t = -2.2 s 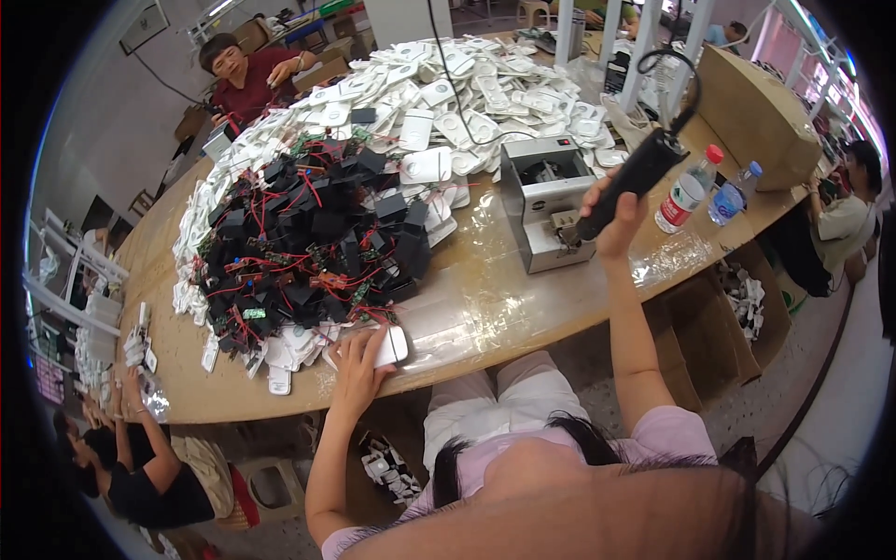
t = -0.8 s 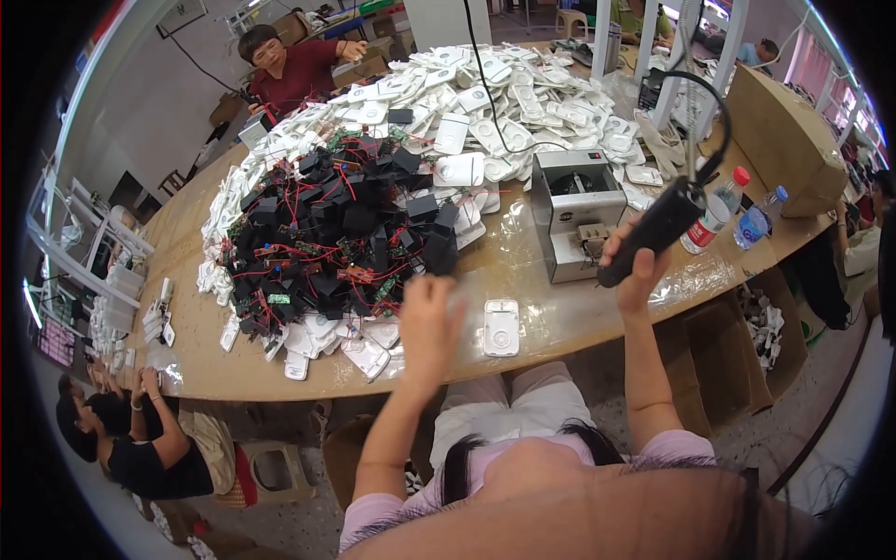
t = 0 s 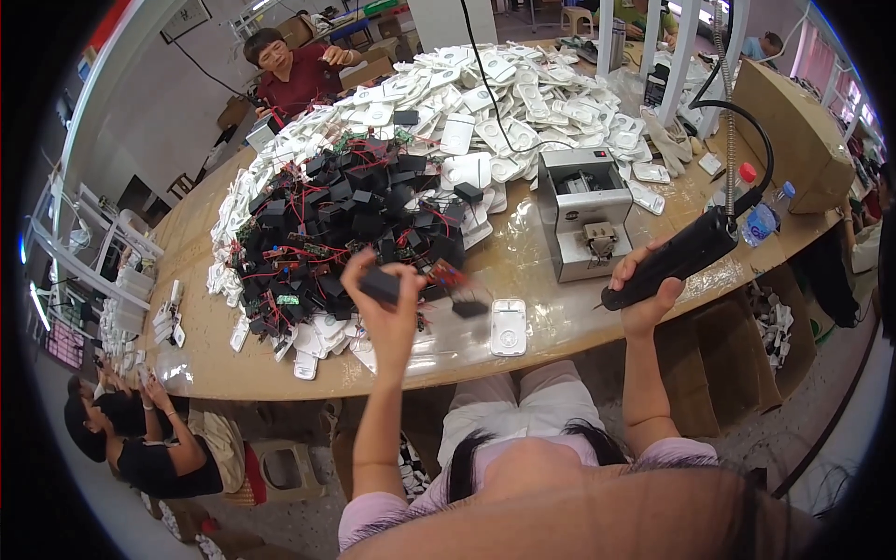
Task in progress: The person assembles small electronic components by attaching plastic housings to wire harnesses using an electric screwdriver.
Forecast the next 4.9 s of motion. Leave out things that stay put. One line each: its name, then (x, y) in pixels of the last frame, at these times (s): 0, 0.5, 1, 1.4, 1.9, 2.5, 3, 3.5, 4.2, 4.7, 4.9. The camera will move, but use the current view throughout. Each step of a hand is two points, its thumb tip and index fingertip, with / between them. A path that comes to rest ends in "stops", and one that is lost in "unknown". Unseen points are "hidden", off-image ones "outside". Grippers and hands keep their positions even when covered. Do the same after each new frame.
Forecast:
black electric screwdriver: (672, 260) (668, 266) (668, 268) (669, 270) (669, 272) (669, 272) (661, 270) (651, 268) (630, 248) (618, 251) (625, 254)
wire harness with circuit board and black modules: (427, 284) (442, 337) (456, 341) (453, 305) (460, 324) (441, 308) (481, 363) (494, 342) stops
left hand: (416, 274)/(381, 256) (424, 328)/(423, 305) (451, 340)/(466, 318) (450, 327)/(455, 317) (462, 339)/(458, 330) (447, 312)/(441, 280) (477, 372)/(487, 346) (508, 351)/(504, 321) (509, 332)/(492, 330) (505, 335)/(496, 326) (509, 339)/(500, 328)

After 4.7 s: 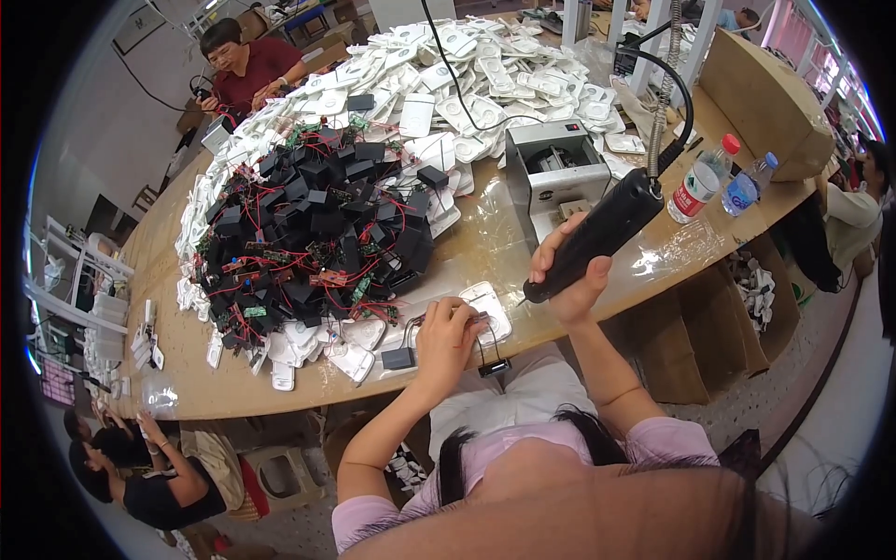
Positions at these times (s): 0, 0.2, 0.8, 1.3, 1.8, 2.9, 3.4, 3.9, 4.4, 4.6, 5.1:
black electric screwdriver: (598, 235) (606, 239) (532, 230) (513, 231) (502, 228) (691, 222) (717, 207) (661, 231) hidden hidden hidden
left hand: (482, 325)/(472, 317) (487, 330)/(476, 320) (486, 308)/(473, 297) (486, 305)/(475, 296) (485, 302)/(473, 295) (379, 402)/(341, 378) (354, 482)/(352, 480) (470, 425)/(469, 424) (457, 393)/(456, 392) (460, 372)/(459, 371) (477, 370)/(473, 369)
right hand: (608, 262)/(566, 227) (615, 266)/(570, 229) (530, 261)/(503, 227) (504, 267)/(488, 228) (485, 274)/(476, 245) (706, 242)/(668, 200) (739, 217)/(703, 185) (630, 163)/(613, 168) (411, 128)/(426, 126) (364, 115)/(384, 109) (375, 93)/(409, 83)

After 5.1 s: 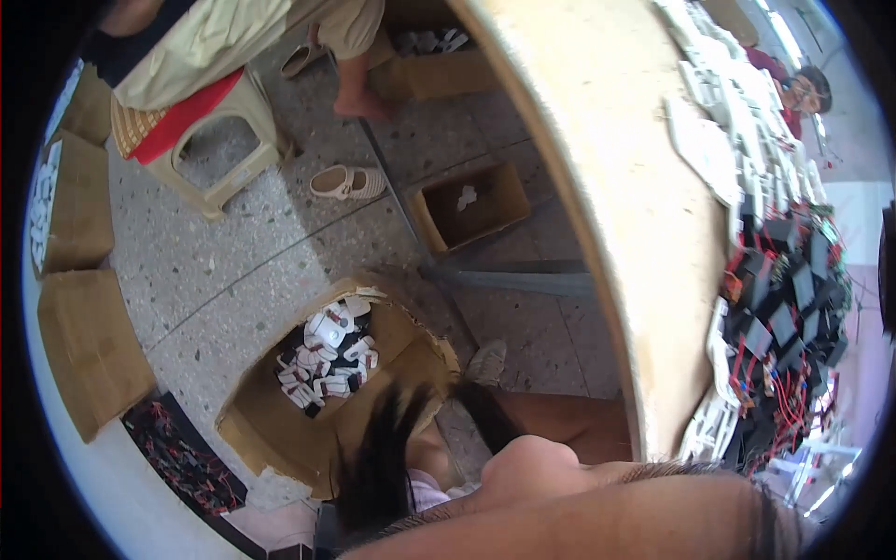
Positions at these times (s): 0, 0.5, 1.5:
white plastic housing: (688, 482) (688, 482) (668, 492)
left hand: (472, 399)/(470, 392) (452, 423)/(456, 411) (639, 506)/(650, 502)
right hand: (806, 414)/(795, 412) outside outside/(671, 559)

